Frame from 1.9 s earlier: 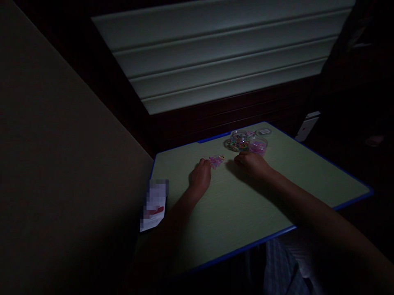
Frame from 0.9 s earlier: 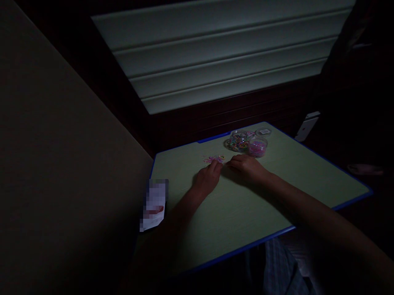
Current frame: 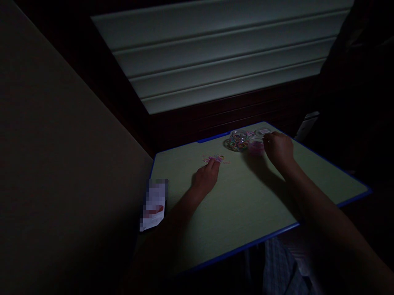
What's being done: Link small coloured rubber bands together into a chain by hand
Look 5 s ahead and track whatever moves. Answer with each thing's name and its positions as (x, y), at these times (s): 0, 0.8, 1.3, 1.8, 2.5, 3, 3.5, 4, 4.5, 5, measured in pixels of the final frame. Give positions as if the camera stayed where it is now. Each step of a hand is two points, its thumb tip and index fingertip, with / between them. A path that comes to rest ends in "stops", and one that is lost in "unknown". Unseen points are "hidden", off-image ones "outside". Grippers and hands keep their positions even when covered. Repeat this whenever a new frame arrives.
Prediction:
small pink rubber band: hidden hidden hidden hidden (225, 163) (237, 151) (260, 140) hidden hidden hidden
left hand: (216, 168)/(219, 164) (210, 167)/(211, 167) (209, 166)/(211, 166) (209, 165)/(211, 164) (217, 169)/(220, 164) (216, 169)/(220, 164) (212, 166)/(213, 164) (211, 168)/(213, 166) (210, 169)/(212, 166) (208, 170)/(210, 168)
right hand: (267, 139)/(265, 140) (244, 150)/(240, 149) (243, 151)/(240, 149) (243, 152)/(240, 152) (230, 166)/(227, 165) (241, 152)/(239, 153) (263, 140)/(262, 141) (252, 145)/(250, 146) (249, 148)/(248, 149) (248, 148)/(246, 148)

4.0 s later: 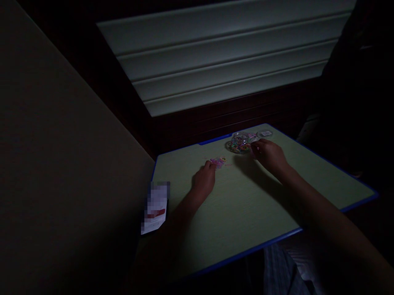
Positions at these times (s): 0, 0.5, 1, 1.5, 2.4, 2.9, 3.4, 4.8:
small pink rubber band: hidden hidden hidden hidden (226, 166) (259, 141) (263, 143) hidden
left hand: (213, 170)/(215, 168) (212, 172)/(214, 168) (209, 172)/(212, 170) (208, 171)/(210, 169) (221, 172)/(222, 169) (217, 170)/(220, 167) (213, 168)/(215, 170) (225, 172)/(225, 173)
right hand: (254, 147)/(252, 149) (251, 150)/(249, 152) (250, 150)/(248, 150) (251, 150)/(249, 150) (231, 169)/(229, 170) (262, 143)/(260, 144) (266, 143)/(266, 146) (232, 169)/(228, 168)

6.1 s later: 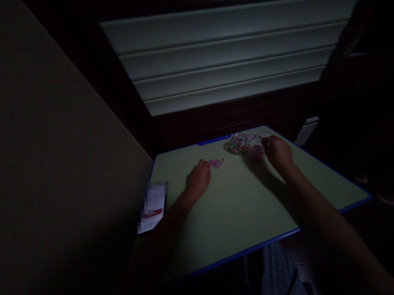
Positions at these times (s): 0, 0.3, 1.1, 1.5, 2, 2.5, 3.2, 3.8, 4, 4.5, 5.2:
small pink rubber band: hidden hidden hidden (222, 167) (250, 146) (259, 142) hidden hidden hidden hidden hidden
small pink rubber band: hidden hidden hidden hidden hidden hidden hidden hidden (223, 165) (225, 167) (240, 153)
left hand: (208, 167)/(210, 167) (208, 168)/(208, 168) (208, 169)/(210, 166) (215, 173)/(219, 168) (209, 166)/(210, 165) (205, 166)/(205, 166) (204, 169)/(205, 170) (212, 170)/(215, 166) (217, 174)/(219, 169) (219, 175)/(222, 172) (212, 169)/(213, 166)
right hand: (264, 142)/(262, 142) (259, 143)/(257, 143) (235, 161)/(232, 159) (228, 171)/(225, 169) (253, 149)/(250, 148) (262, 143)/(260, 140) (256, 146)/(255, 144) (237, 159)/(232, 156) (230, 170)/(224, 166) (230, 171)/(226, 170) (243, 156)/(242, 157)

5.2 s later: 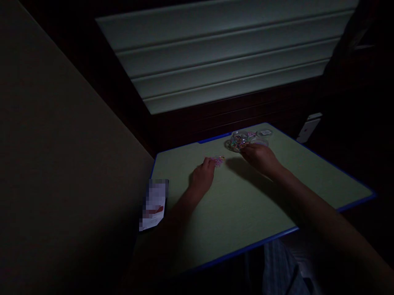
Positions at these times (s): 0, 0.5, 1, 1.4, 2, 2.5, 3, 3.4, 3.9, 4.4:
small pink rubber band: (240, 151) (261, 143) hidden hidden hidden hidden hidden hidden hidden hidden
small pink rubber band: hidden hidden hidden hidden hidden (224, 166) (244, 148) (263, 143) hidden hidden
left hand: (212, 167)/(214, 164) (205, 163)/(206, 165) (205, 167)/(207, 169) (202, 165)/(204, 163) (211, 165)/(212, 163) (217, 171)/(220, 168) (214, 169)/(218, 165) (209, 164)/(210, 162) (204, 166)/(205, 166) (203, 170)/(206, 169)
right hand: (244, 153)/(243, 155) (265, 142)/(266, 145) (261, 141)/(261, 142) (255, 144)/(257, 147) (236, 160)/(231, 156) (230, 169)/(226, 168) (247, 151)/(246, 152) (266, 142)/(265, 143) (262, 142)/(260, 141) (256, 144)/(256, 146)

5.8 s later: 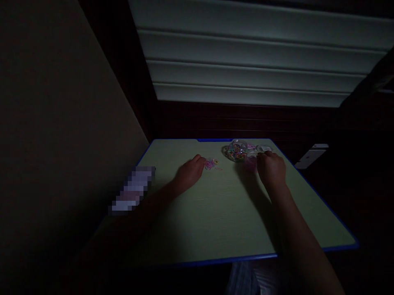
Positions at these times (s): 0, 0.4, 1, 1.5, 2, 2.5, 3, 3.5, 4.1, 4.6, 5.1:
small pink rubber band: hidden hidden (220, 164) (221, 166) (258, 154) (254, 154) hidden hidden hidden hidden hidden
small pink rubber band: hidden hidden hidden hidden hidden hidden hidden (226, 165) (249, 154) (266, 155) hidden
left hand: (203, 165)/(205, 164) (211, 172)/(214, 171) (217, 168)/(218, 166) (216, 169)/(218, 167) (209, 160)/(211, 162) (205, 164)/(209, 164) (210, 161)/(212, 163) (226, 165)/(227, 166) (216, 167)/(218, 168) (210, 173)/(212, 175) (215, 171)/(215, 174)
right hand: (261, 158)/(259, 160) (252, 160)/(249, 161) (224, 165)/(222, 161) (226, 169)/(223, 167) (259, 154)/(257, 154) (256, 156)/(254, 154) (249, 158)/(245, 156) (230, 168)/(228, 166) (253, 156)/(250, 156) (271, 156)/(270, 159) (254, 156)/(250, 153)

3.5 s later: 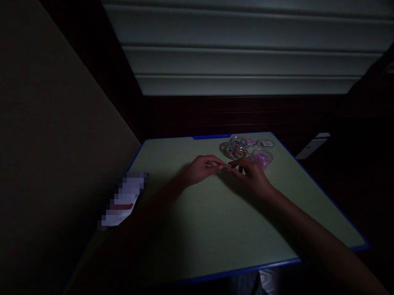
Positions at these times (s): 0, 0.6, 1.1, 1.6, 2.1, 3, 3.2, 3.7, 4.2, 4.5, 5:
small pink rubber band: (225, 166) (250, 152) (269, 152) hidden hidden hidden hidden hidden hidden hidden hidden
small pink rubber band: hidden hidden hidden hidden (226, 168) (265, 150) hidden hidden hidden hidden hidden
small pink rubber band: hidden hidden hidden hidden hidden hidden hidden hidden (210, 163) (221, 168) (222, 172)
left hand: (226, 167)/(227, 167) (215, 168)/(217, 169) (209, 174)/(212, 176) (214, 172)/(214, 174) (223, 171)/(222, 172) (203, 161)/(205, 164) (203, 163)/(204, 165) (203, 165)/(201, 168) (209, 165)/(209, 167) (216, 171)/(217, 172) (218, 174)/(218, 175)
right hand: (230, 170)/(228, 167) (255, 154)/(252, 153) (275, 153)/(273, 156) (256, 154)/(252, 151) (232, 174)/(227, 173) (269, 151)/(265, 151) (264, 152)/(260, 152) (257, 155)/(254, 155) (246, 161)/(241, 160) (230, 173)/(226, 169) (228, 175)/(225, 175)

